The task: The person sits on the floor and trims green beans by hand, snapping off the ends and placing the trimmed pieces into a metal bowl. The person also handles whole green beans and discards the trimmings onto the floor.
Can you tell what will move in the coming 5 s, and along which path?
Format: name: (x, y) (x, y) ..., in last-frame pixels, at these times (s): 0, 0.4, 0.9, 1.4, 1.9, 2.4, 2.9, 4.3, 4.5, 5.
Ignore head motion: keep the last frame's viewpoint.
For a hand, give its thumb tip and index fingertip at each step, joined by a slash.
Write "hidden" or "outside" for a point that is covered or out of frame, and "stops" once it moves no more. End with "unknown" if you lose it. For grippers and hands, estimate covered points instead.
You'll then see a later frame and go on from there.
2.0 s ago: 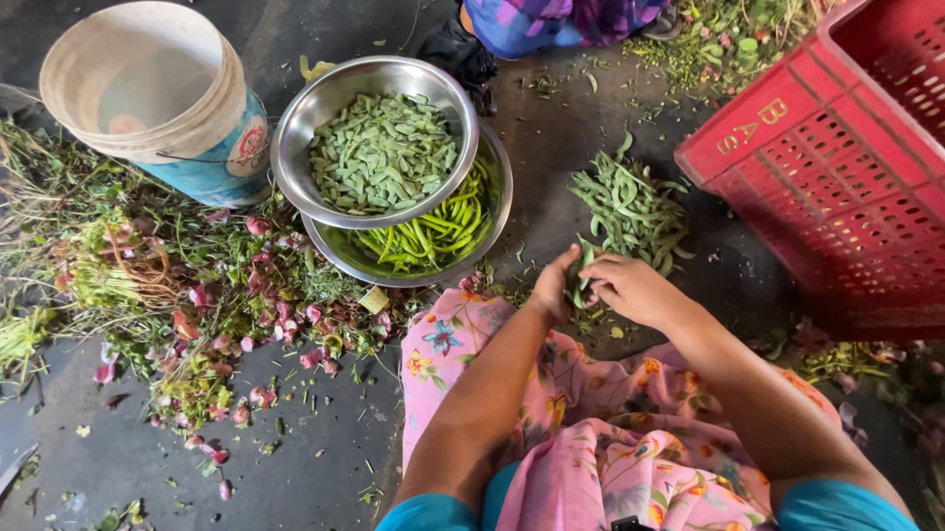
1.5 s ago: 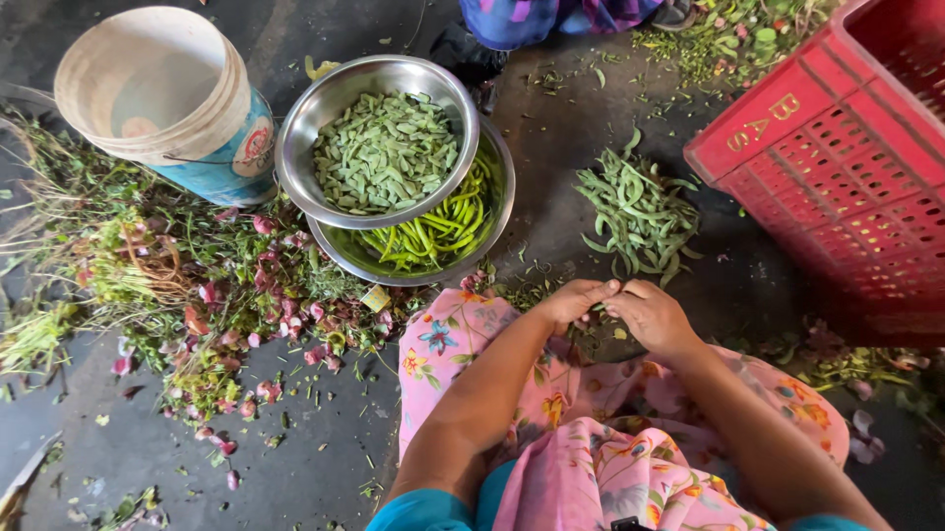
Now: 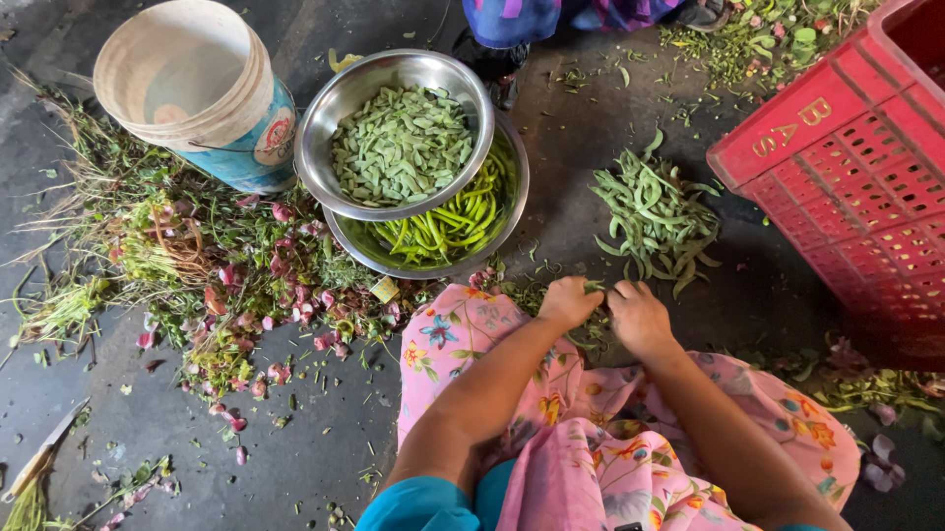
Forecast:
handful of green beans: (598, 288) (607, 303) (592, 274) (611, 272) (605, 277) (589, 275) (592, 287) (592, 279) (597, 281) (596, 286)
left hand: (599, 296)/(591, 294) (598, 310)/(594, 300) (605, 279)/(609, 283) (602, 273)/(603, 273) (601, 284)/(590, 280) (597, 280)/(597, 284) (593, 291)/(594, 279) (601, 288)/(603, 284) (612, 283)/(616, 276) (597, 292)/(597, 278)
right hand: (616, 311)/(615, 303) (616, 317)/(622, 313) (683, 263)/(681, 259) (648, 267)/(644, 265) (633, 285)/(636, 264) (612, 290)/(618, 287) (608, 297)/(609, 291) (620, 283)/(619, 279) (678, 260)/(674, 258) (622, 284)/(621, 281)

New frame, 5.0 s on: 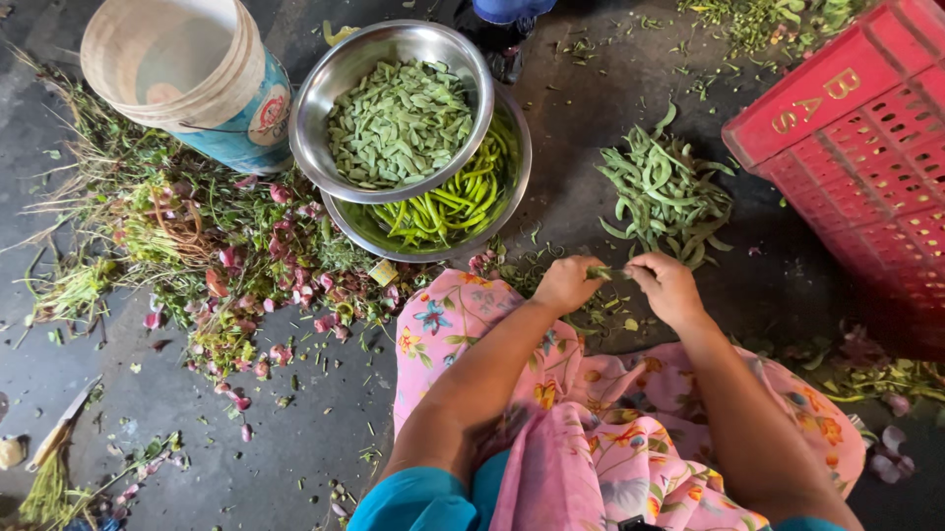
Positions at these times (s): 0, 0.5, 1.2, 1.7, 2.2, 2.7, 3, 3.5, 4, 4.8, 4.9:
handful of green beans: (604, 273) (602, 269) (596, 256) (627, 266) (613, 278) (602, 275) (607, 287) (620, 270) (604, 273) (677, 274) (669, 281)
left hand: (605, 279)/(605, 265) (601, 280)/(601, 275) (612, 257)/(611, 252) (612, 260)/(612, 267) (616, 278)/(608, 271) (600, 276)/(593, 275) (600, 296)/(599, 285) (582, 260)/(579, 253) (602, 278)/(599, 267) (593, 260)/(599, 257) (595, 258)/(601, 259)
right hand: (632, 271)/(630, 268) (614, 289)/(619, 286) (622, 270)/(616, 267) (633, 272)/(630, 274) (629, 285)/(634, 276) (618, 292)/(620, 286) (621, 299)/(625, 300) (636, 267)/(632, 263) (617, 283)/(622, 273) (673, 259)/(679, 250) (669, 268)/(666, 259)

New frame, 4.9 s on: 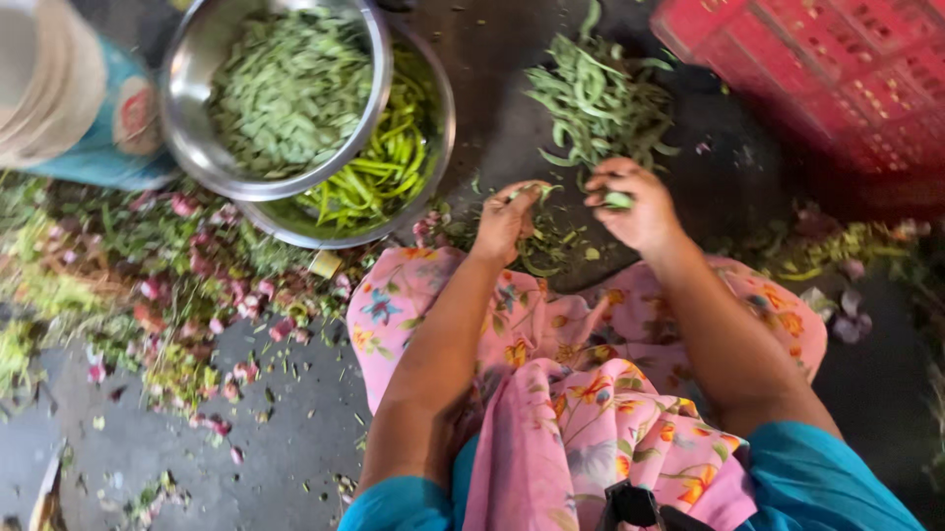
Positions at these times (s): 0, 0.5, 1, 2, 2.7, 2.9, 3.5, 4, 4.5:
handful of green beans: (616, 199) (549, 206) (544, 205) (547, 208) (547, 211) (555, 205) (555, 211) (551, 215) (601, 190)
left hand: (536, 191)/(542, 191) (545, 199)/(549, 198) (547, 196)/(552, 197) (549, 206)/(555, 208) (557, 223)/(569, 211) (562, 217)/(565, 214) (541, 216)/(546, 200) (554, 219)/(544, 212) (528, 211)/(516, 205)
right hand: (613, 186)/(608, 176) (556, 223)/(563, 219) (553, 238)/(562, 236) (559, 213)/(561, 209) (572, 210)/(569, 200) (580, 202)/(582, 196) (566, 222)/(559, 201) (561, 231)/(567, 226) (598, 171)/(603, 166)

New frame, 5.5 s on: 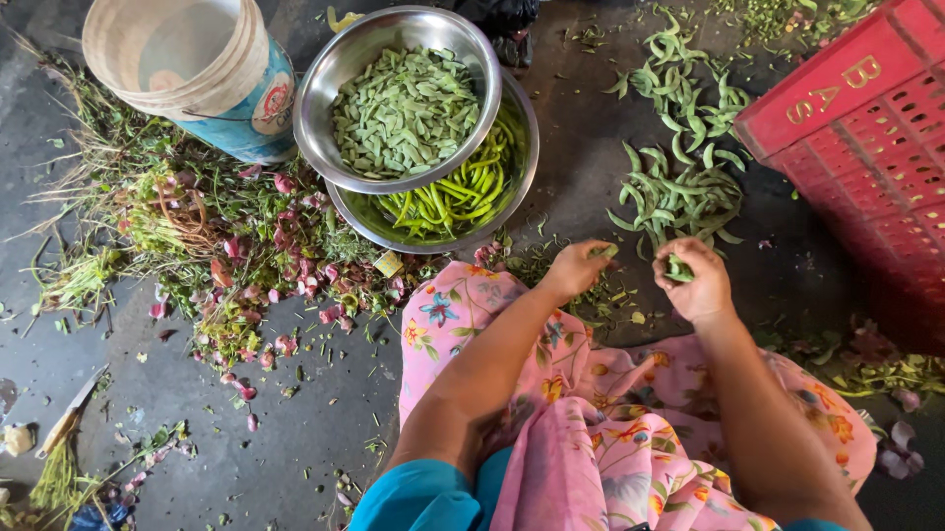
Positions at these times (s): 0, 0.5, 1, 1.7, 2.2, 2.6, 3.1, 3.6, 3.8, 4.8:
handful of green beans: (675, 268) (617, 263) (602, 258) (614, 274) (618, 262) (619, 259) (609, 275) (617, 272) (617, 268) (626, 253)
left hand: (610, 259)/(610, 250) (607, 266)/(607, 259) (611, 263)/(615, 261) (608, 281)/(612, 250) (612, 276)/(614, 273) (599, 259)/(602, 259) (596, 279)/(594, 275) (609, 268)/(608, 272) (613, 262)/(617, 271) (611, 261)/(602, 259)
right hand: (679, 251)/(676, 251) (633, 267)/(634, 258) (622, 268)/(626, 266) (618, 275)/(614, 273) (639, 265)/(639, 261) (642, 264)/(651, 250) (625, 288)/(626, 286) (623, 280)/(624, 275) (625, 273)/(627, 269) (645, 255)/(648, 251)

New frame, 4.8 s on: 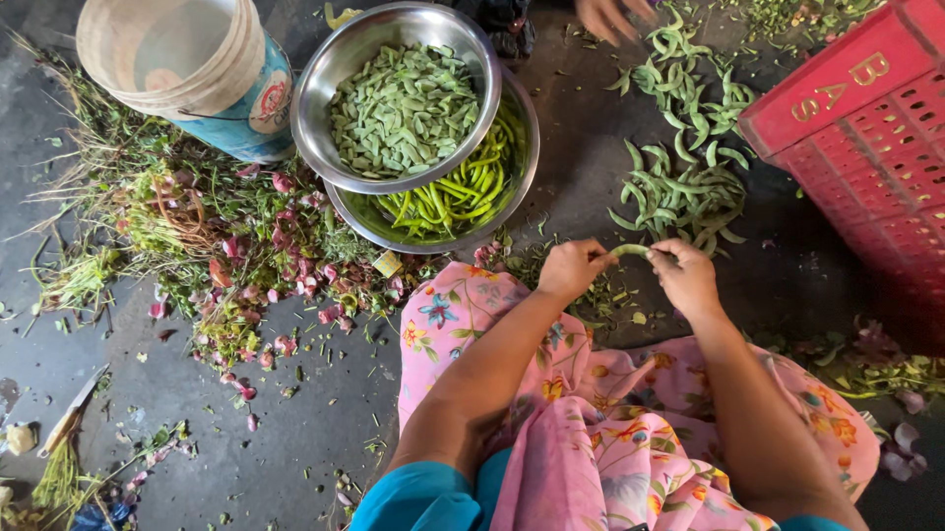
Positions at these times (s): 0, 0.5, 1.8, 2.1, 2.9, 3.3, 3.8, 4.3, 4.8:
handful of green beans: (629, 251) (614, 276) (619, 277) (621, 275) (646, 290) (624, 277) (623, 273) (627, 252) hidden
left hand: (614, 259)/(605, 257) (608, 273)/(603, 269) (617, 281)/(619, 275) (612, 280)/(618, 275) (588, 234)/(622, 240) (612, 257)/(628, 241) (616, 277)/(614, 272) (626, 270)/(628, 274) (597, 296)/(592, 295)
right hand: (649, 253)/(652, 248) (620, 288)/(620, 280) (640, 278)/(639, 260) (630, 284)/(632, 280) (653, 267)/(648, 277) (619, 282)/(627, 276) (641, 284)/(644, 266) (613, 243)/(615, 241) unknown

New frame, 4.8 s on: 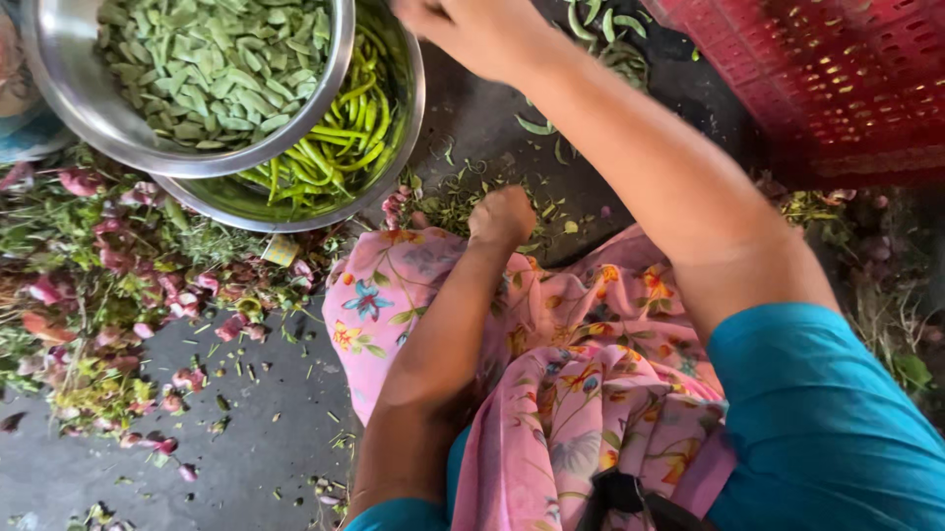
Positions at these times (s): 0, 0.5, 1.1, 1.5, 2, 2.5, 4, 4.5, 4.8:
curved green bean: hidden hidden (559, 189) (595, 169) (557, 187) (563, 173) hidden hidden hidden
green bean: hidden hidden hidden hidden hidden hidden (571, 136) (542, 168) (553, 165)
left hand: (523, 206)/(517, 205) (531, 187)/(525, 171) (547, 197)/(546, 193) (520, 202)/(524, 178) (548, 186)/(541, 182) (536, 184)/(545, 169) (544, 167)/(525, 159) (543, 172)/(551, 150) (566, 176)/(560, 162)

